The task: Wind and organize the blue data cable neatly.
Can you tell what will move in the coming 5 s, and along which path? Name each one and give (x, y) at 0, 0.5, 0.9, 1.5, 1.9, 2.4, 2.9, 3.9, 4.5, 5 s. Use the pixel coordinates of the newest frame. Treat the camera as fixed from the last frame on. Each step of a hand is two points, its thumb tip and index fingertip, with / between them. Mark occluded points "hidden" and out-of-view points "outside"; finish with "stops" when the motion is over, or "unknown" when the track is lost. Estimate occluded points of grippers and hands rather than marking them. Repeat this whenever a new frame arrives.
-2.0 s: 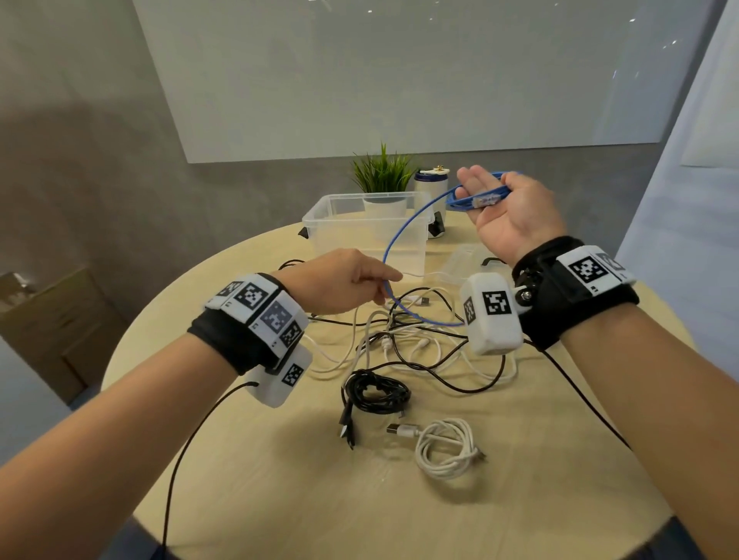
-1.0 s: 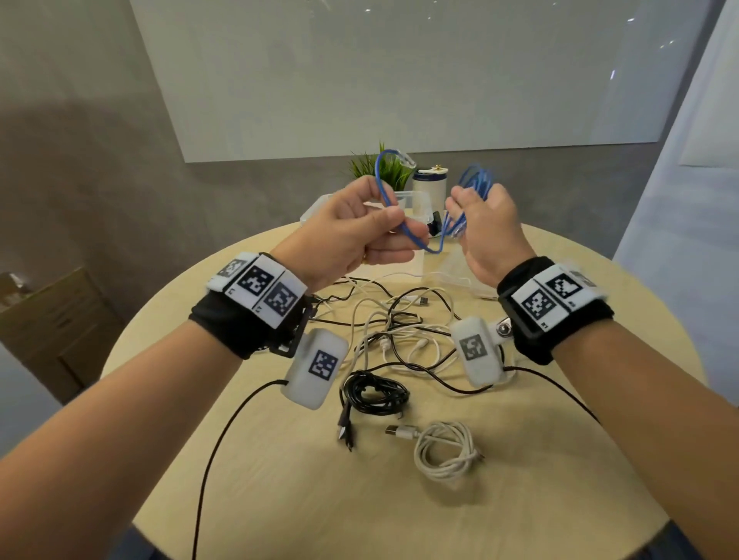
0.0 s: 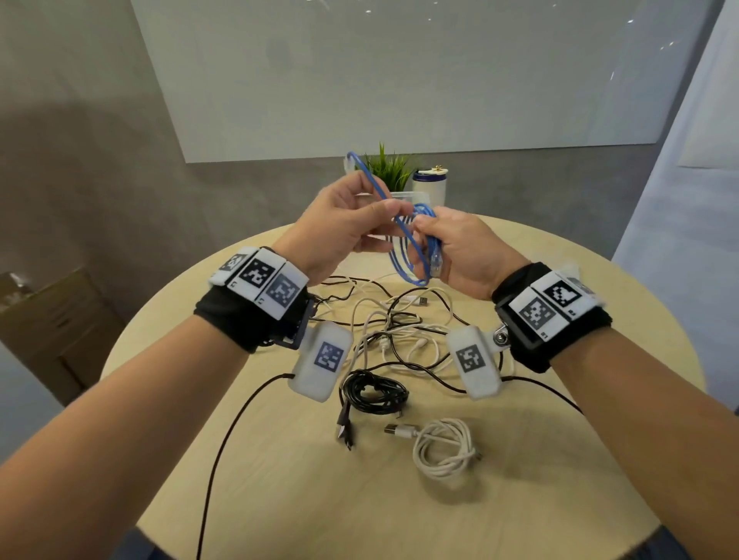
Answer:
blue network cable: (412, 240) (394, 239) (406, 235) (403, 242) (379, 233) (373, 238) (391, 253) (397, 254) (398, 248) (400, 246)
left hand: (399, 201)/(390, 195) (346, 194)/(358, 242) (398, 235)/(395, 231) (385, 242)/(385, 239) (381, 252)/(381, 256) (360, 248)/(359, 245) (388, 272)/(381, 279) (368, 236)/(372, 252) (346, 226)/(352, 246) (334, 222)/(338, 228)
right hand: (416, 218)/(403, 225) (418, 193)/(428, 221) (436, 163)/(431, 216) (436, 201)/(419, 221) (418, 196)/(400, 215) (405, 216)/(383, 229) (416, 217)/(395, 212) (408, 220)/(395, 223) (422, 220)/(410, 231) (421, 214)/(410, 231)

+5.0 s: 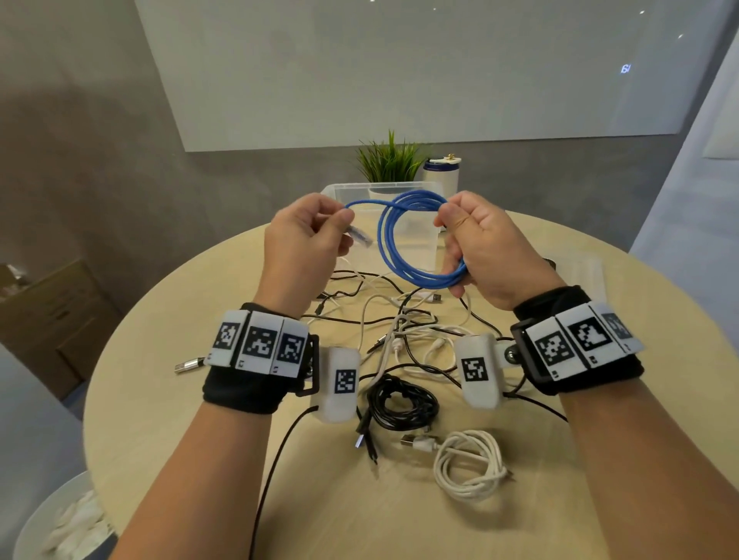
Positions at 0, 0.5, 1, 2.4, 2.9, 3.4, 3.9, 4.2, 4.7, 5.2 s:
blue network cable: (419, 238) (429, 223) (412, 229) (381, 238) (403, 266) (409, 267) (429, 257) (442, 248) (424, 294) (431, 267)
left hand: (347, 210)/(351, 216) (382, 217)/(398, 224) (380, 225)/(399, 227) (347, 190)/(348, 229) (391, 211)/(401, 239) (390, 228)/(403, 251) (393, 217)/(395, 242) (422, 250)/(425, 261) (377, 212)/(385, 221) (389, 243)/(409, 249)
right hand: (443, 202)/(431, 221) (457, 197)/(445, 210) (442, 207)/(429, 215) (417, 264)/(398, 231) (415, 230)/(393, 223) (434, 237)/(402, 242) (446, 205)/(429, 230) (463, 207)/(450, 221) (406, 225)/(412, 268) (443, 203)/(426, 242)

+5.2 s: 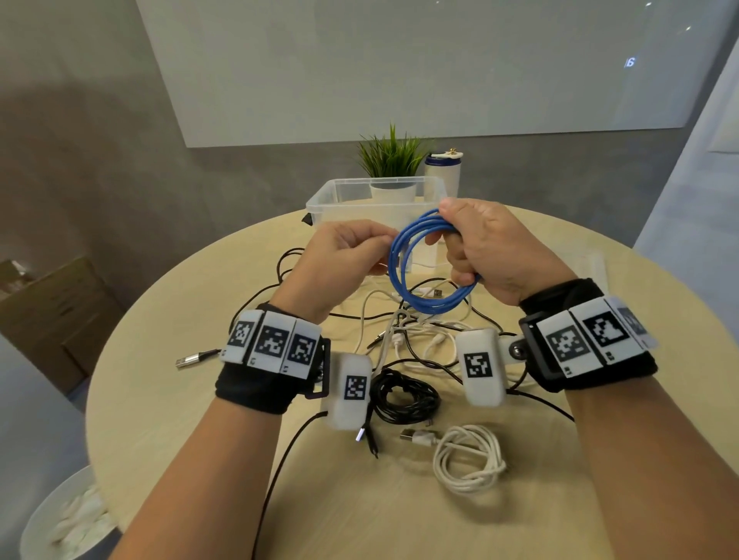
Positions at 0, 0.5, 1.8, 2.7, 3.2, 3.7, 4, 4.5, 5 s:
left hand: (389, 238)/(409, 244) (395, 245)/(406, 236) (384, 242)/(412, 263) (397, 259)/(400, 271) (389, 261)/(416, 264) (403, 259)/(420, 253) (400, 263)/(401, 264) (385, 244)/(398, 251) (418, 258)/(395, 250)
right hand: (443, 197)/(426, 237) (442, 202)/(428, 233) (436, 207)/(412, 224) (427, 217)/(399, 216) (434, 213)/(416, 231) (445, 206)/(420, 220) (439, 212)/(414, 226) (424, 235)/(411, 235) (432, 216)/(417, 215)

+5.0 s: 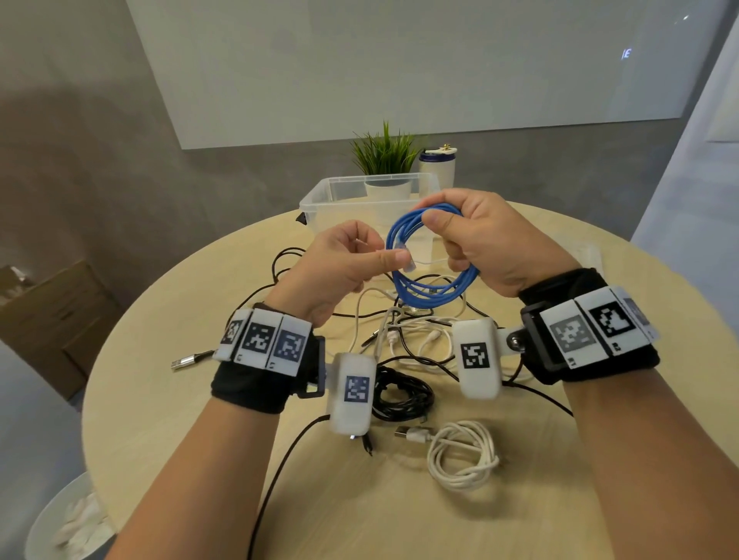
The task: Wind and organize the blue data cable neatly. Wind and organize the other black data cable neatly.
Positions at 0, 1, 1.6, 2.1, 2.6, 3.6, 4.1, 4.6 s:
blue network cable: (430, 256) (411, 273) (434, 214) (427, 208) (406, 232) (503, 383) (532, 395) (531, 407)
loose black cable: (398, 321) (398, 321) (398, 321) (398, 321) (398, 321) (398, 321) (398, 321) (424, 317)
coiled black cable: (402, 395) (402, 395) (402, 395) (402, 395) (402, 395) (400, 399) (399, 352) (399, 352)
loose white cable: (409, 330) (409, 330) (409, 330) (409, 330) (409, 330) (409, 330) (409, 330) (390, 312)
left hand: (409, 255)/(386, 248) (393, 222)/(393, 254) (382, 223)/(388, 223) (400, 231)/(395, 216) (372, 218)/(382, 222) (404, 427)/(377, 410) (414, 346)/(413, 331) (376, 261)/(373, 268)
right hand: (422, 212)/(407, 211) (431, 229)/(403, 230) (473, 169)/(447, 171) (468, 166)/(442, 166) (437, 210)/(422, 202) (499, 345)/(483, 357) (515, 356)/(506, 370) (471, 355)/(467, 354)

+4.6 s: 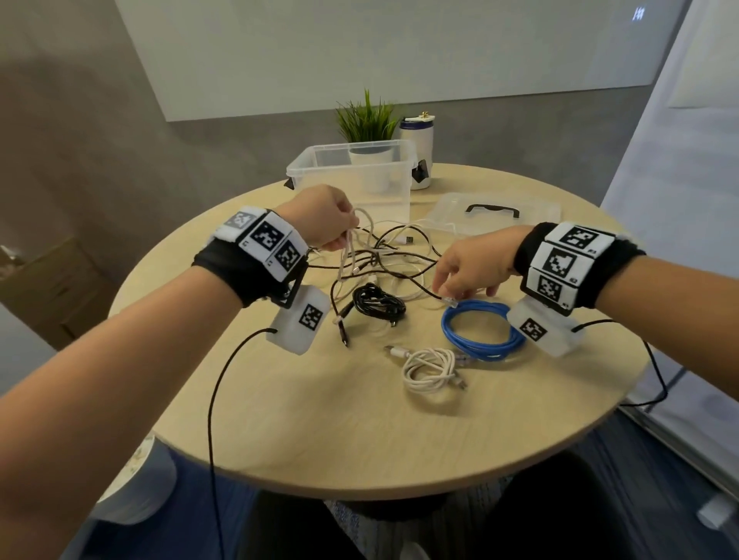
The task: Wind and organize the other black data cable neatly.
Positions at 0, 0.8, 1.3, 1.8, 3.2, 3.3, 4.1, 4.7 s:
loose black cable: (395, 259) (401, 163) (400, 155) (360, 167) (359, 181) (363, 182) (367, 169) (367, 158)
loose white cable: (367, 256) (364, 249) (385, 242) (385, 242) (340, 221) (343, 222) (349, 238) (366, 215)
left hand: (355, 214)/(353, 220) (329, 217)/(322, 219) (377, 218)/(375, 222) (350, 152)/(360, 159) (323, 189)/(326, 201) (314, 195)/(314, 200) (311, 107)/(328, 122) (382, 168)/(363, 180)
right hand: (437, 293)/(435, 295) (469, 67)/(454, 95) (459, 28)/(434, 50) (390, 160)/(381, 177) (415, 122)/(395, 129) (416, 121)/(399, 124) (375, 185)/(371, 187) (368, 142)/(373, 139)

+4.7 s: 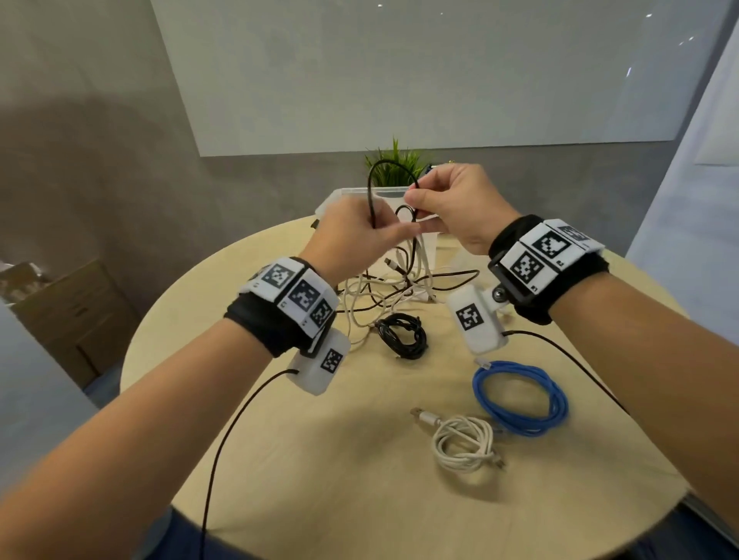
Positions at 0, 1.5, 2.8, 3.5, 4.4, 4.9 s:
loose black cable: (404, 214) (391, 235) (415, 223) (407, 202) (418, 227) (404, 211)
left hand: (419, 224)/(398, 234) (378, 173)/(388, 198) (377, 165)/(392, 175) (357, 232)/(366, 246) (381, 174)/(398, 191) (349, 164)/(371, 173)
right hand: (404, 196)/(410, 195) (420, 220)/(414, 219) (433, 223)/(429, 224) (480, 147)/(479, 147) (432, 266)/(431, 249) (435, 255)/(430, 253)

